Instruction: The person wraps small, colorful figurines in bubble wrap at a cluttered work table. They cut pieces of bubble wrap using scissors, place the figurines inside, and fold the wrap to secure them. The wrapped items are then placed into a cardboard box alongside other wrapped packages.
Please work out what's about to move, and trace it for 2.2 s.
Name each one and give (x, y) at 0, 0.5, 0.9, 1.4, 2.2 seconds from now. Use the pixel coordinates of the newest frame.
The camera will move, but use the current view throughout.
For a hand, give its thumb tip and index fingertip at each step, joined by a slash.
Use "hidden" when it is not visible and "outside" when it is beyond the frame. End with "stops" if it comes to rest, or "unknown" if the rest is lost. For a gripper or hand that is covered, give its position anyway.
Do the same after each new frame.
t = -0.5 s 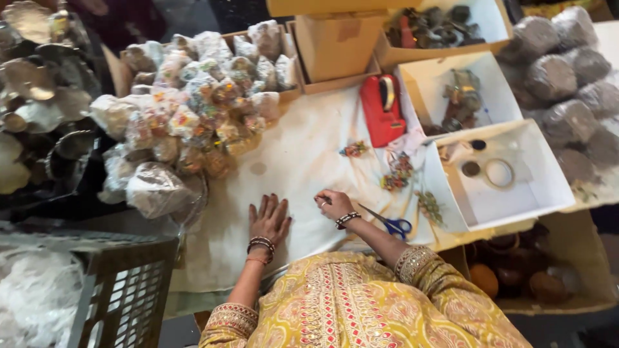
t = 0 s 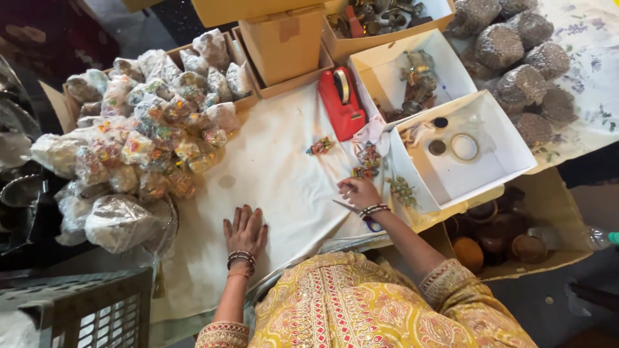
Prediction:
left hand: (264, 227)/(257, 208) (269, 222)/(262, 205) (268, 222)/(261, 206) (267, 221)/(260, 206) (276, 232)/(265, 213)
right hand: (341, 190)/(339, 187) (366, 209)/(367, 206) (388, 191)/(387, 185) (358, 212)/(356, 203) (311, 224)/(305, 208)

